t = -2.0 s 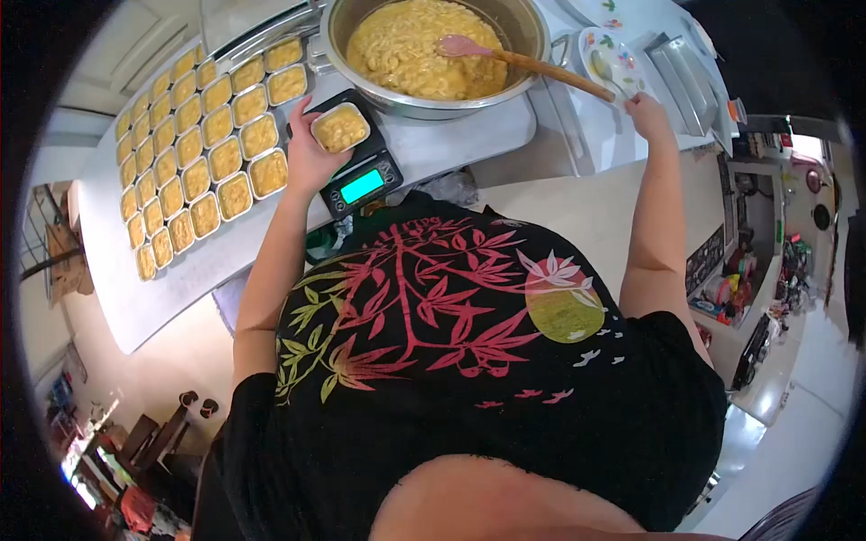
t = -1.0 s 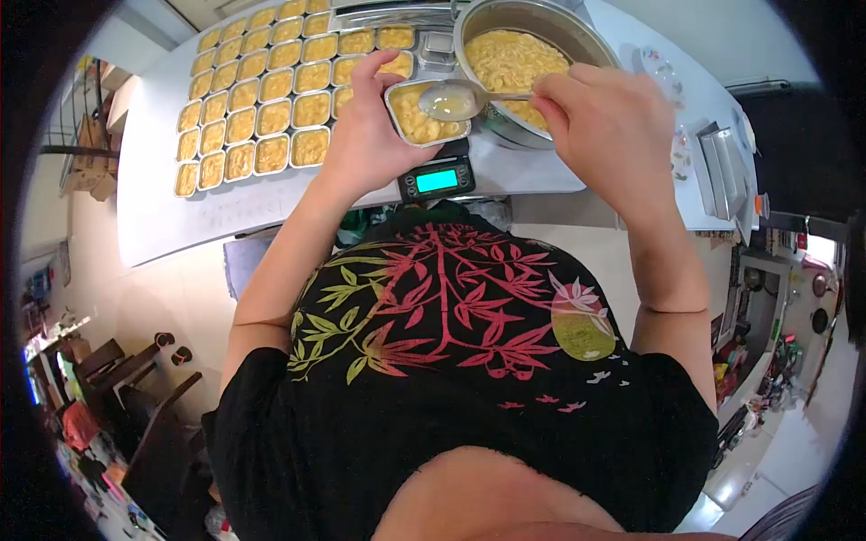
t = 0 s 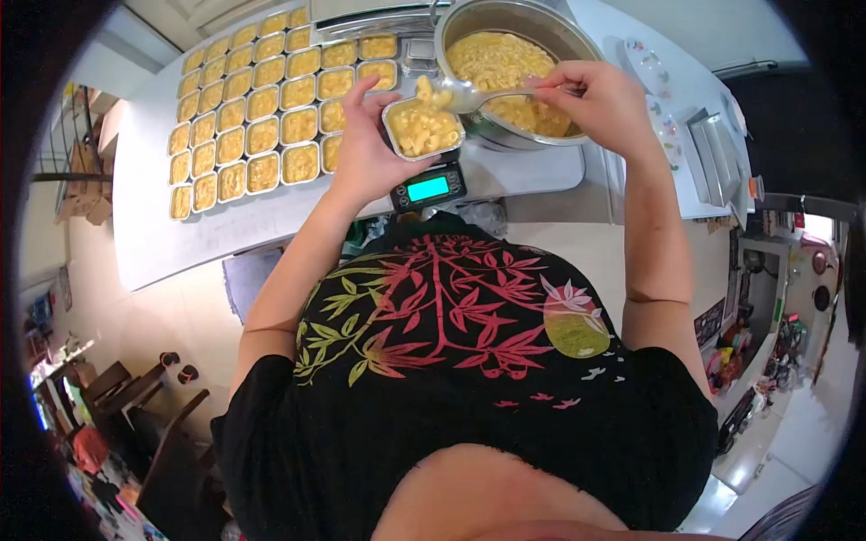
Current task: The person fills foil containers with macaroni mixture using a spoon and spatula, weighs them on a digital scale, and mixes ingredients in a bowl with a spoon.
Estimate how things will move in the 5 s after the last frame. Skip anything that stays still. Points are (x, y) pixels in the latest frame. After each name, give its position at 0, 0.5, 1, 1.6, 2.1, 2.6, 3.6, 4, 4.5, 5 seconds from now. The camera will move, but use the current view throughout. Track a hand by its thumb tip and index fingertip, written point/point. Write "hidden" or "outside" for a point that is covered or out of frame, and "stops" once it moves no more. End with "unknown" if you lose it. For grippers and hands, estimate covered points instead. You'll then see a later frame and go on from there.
metal spoon: (495, 92) (563, 85) (576, 87) (575, 99) (510, 92) (520, 82) (503, 87) (528, 86) (495, 83) (438, 99)
left hand: (437, 153)/(377, 79) (422, 150)/(396, 91) (353, 166)/(326, 132) (415, 149)/(396, 89) (416, 152)/(398, 92) (416, 150)/(401, 97) (415, 150)/(401, 96) (415, 153)/(396, 93) (394, 163)/(368, 101) (372, 178)/(350, 126)
right hand: (543, 95)/(547, 90) (596, 98)/(597, 93) (607, 107)/(608, 102) (606, 118)/(607, 114) (542, 91)/(542, 93) (536, 80)/(546, 84) (535, 85)/(529, 84) (551, 87)/(559, 85) (534, 89)/(539, 87) (471, 107)/(472, 111)

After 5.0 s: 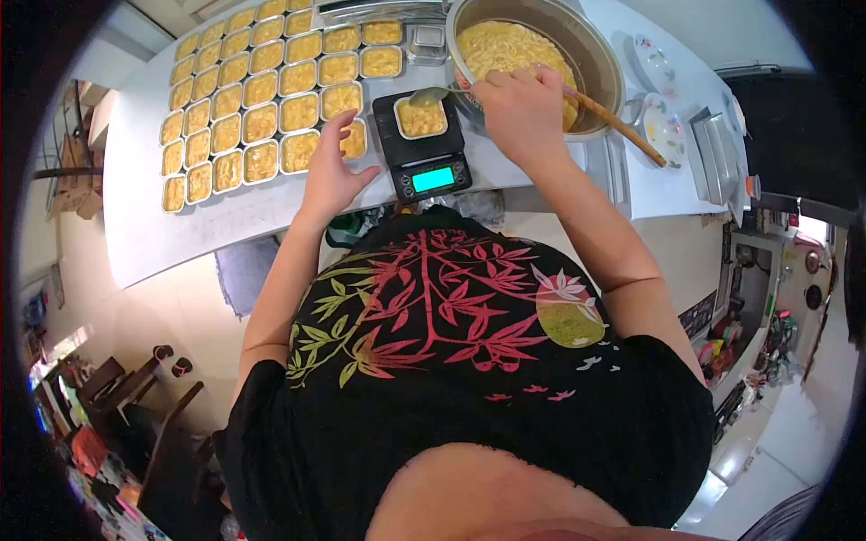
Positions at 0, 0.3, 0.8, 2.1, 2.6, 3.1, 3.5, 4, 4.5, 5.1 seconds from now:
metal spoon: (452, 89) (454, 95) (544, 53) (525, 85) (521, 79) (453, 86) (468, 91) (442, 124) (434, 119) (433, 105)
left hand: (379, 169)/(356, 114) (376, 171)/(359, 121) (367, 170)/(347, 124) (371, 166)/(352, 126) (366, 172)/(346, 132) (359, 181)/(340, 142) (358, 187)/(338, 148) unknown
right hand: (487, 99)/(487, 103) (491, 93)/(486, 97) (584, 66)/(588, 63) (555, 86)/(560, 84) (565, 86)/(571, 84) (474, 88)/(474, 91) (505, 94)/(502, 96) (465, 134)/(468, 132) (455, 118)/(461, 120) (450, 105)/(458, 107)

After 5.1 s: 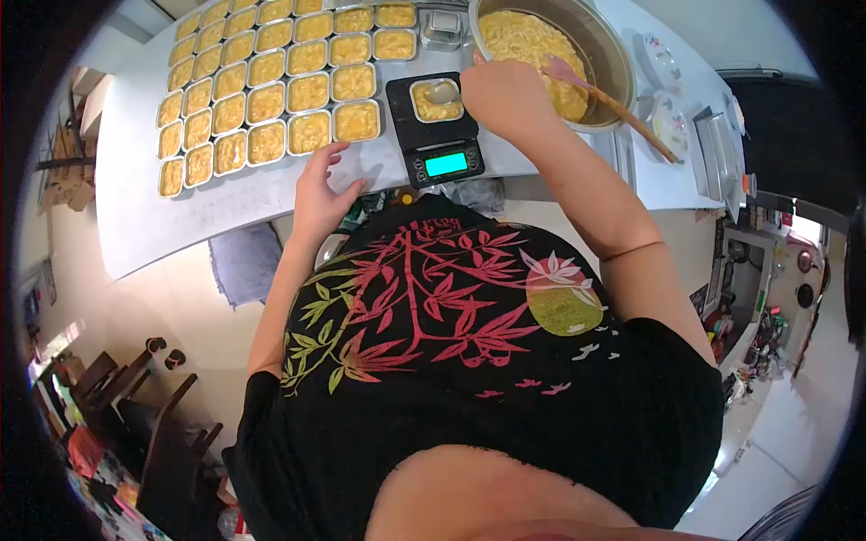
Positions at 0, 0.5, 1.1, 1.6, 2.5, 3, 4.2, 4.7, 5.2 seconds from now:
metal spoon: (456, 89) (455, 88) (447, 88) (454, 82) (463, 81) (538, 52) (578, 41) (547, 27) (563, 35)
left hand: (361, 181)/(344, 145) (363, 181)/(347, 147) (362, 184)/(345, 148) (362, 182)/(346, 147) (364, 186)/(347, 150) (350, 188)/(331, 158) (361, 189)/(351, 165) (358, 190)/(348, 166) (357, 182)/(347, 155)
right hand: (474, 90)/(481, 92) (479, 78)/(485, 82) (466, 73)/(472, 74) (474, 66)/(479, 69) (492, 71)/(497, 70) (591, 67)/(588, 62) (588, 44)/(596, 48) (573, 25)/(575, 26) (585, 50)/(588, 46)

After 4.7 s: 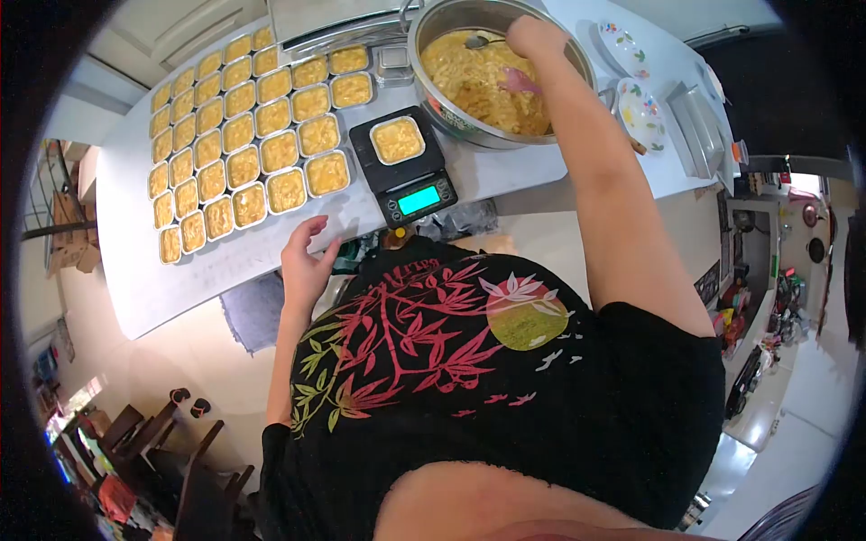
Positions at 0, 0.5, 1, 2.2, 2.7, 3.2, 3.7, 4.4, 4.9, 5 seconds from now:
metal spoon: (494, 41) (510, 45) (449, 120) stops
right hand: (518, 33)/(522, 33) (535, 55)/(538, 50) (496, 127)/(498, 119) (481, 131)/(484, 126) (482, 133)/(485, 128) (483, 133)/(487, 130) (486, 133)/(485, 130) stops

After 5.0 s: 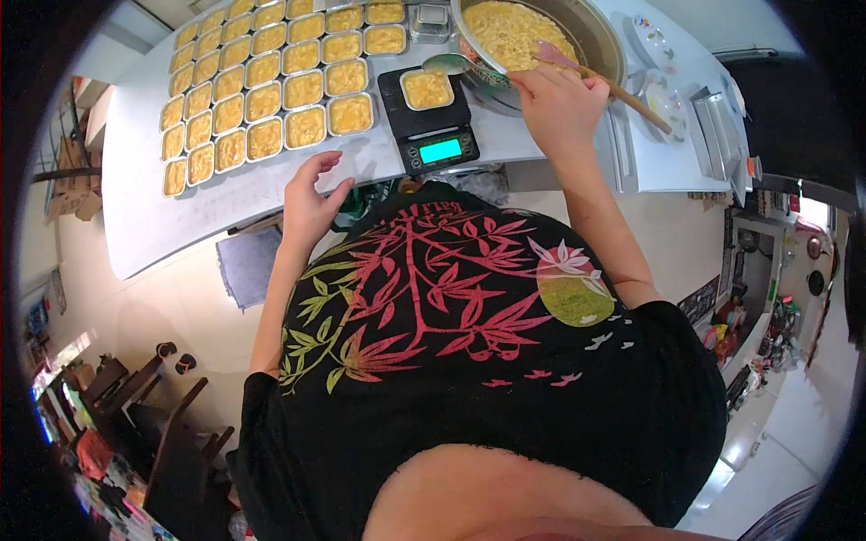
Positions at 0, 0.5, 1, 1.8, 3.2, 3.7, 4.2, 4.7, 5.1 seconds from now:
foil container of macaroni: (428, 89) (428, 89) (428, 89) (428, 89) (428, 89) (428, 89) (433, 86) (430, 81) (430, 62)
metal spoon: (483, 70) (485, 73) (475, 72) (486, 74) (469, 67) (560, 55) (581, 63) (531, 36) (572, 47)
right hand: (527, 82)/(516, 81) (521, 82)/(523, 79) (519, 84)/(510, 83) (523, 86)/(524, 87) (505, 68)/(504, 67) (598, 75)/(603, 73) (611, 81)/(616, 77) (616, 46)/(613, 35) (612, 61)/(607, 54)

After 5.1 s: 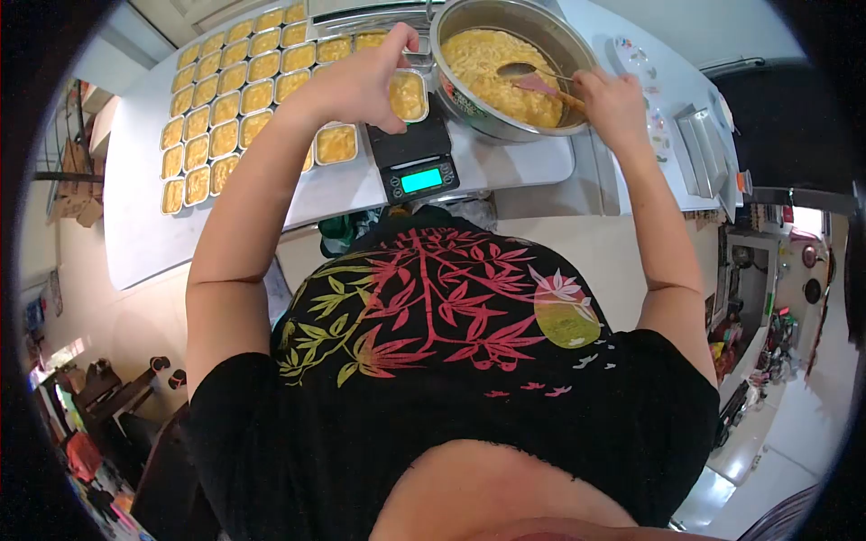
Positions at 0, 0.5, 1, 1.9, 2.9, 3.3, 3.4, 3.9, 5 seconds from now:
foil container of macaroni: (402, 96) (418, 80) (474, 50) (494, 50) (489, 51) (465, 43) (443, 45) (410, 115) (411, 119)
metal spoon: (544, 73) (562, 70) (574, 38) (569, 44) (561, 48) (565, 52) (559, 66) (555, 96) (566, 104)
left hand: (398, 123)/(411, 49) (416, 106)/(428, 36) (475, 75)/(482, 12) (500, 72)/(507, 9) (496, 72)/(506, 14) (466, 67)/(470, 4) (444, 68)/(447, 6) (415, 136)/(414, 90) (381, 141)/(366, 94)
right hand: (584, 84)/(579, 77) (600, 89)/(595, 81) (638, 61)/(630, 54) (628, 69)/(621, 58) (623, 55)/(617, 49) (619, 63)/(616, 61) (609, 75)/(606, 73) (596, 108)/(595, 104) (598, 126)/(598, 120)

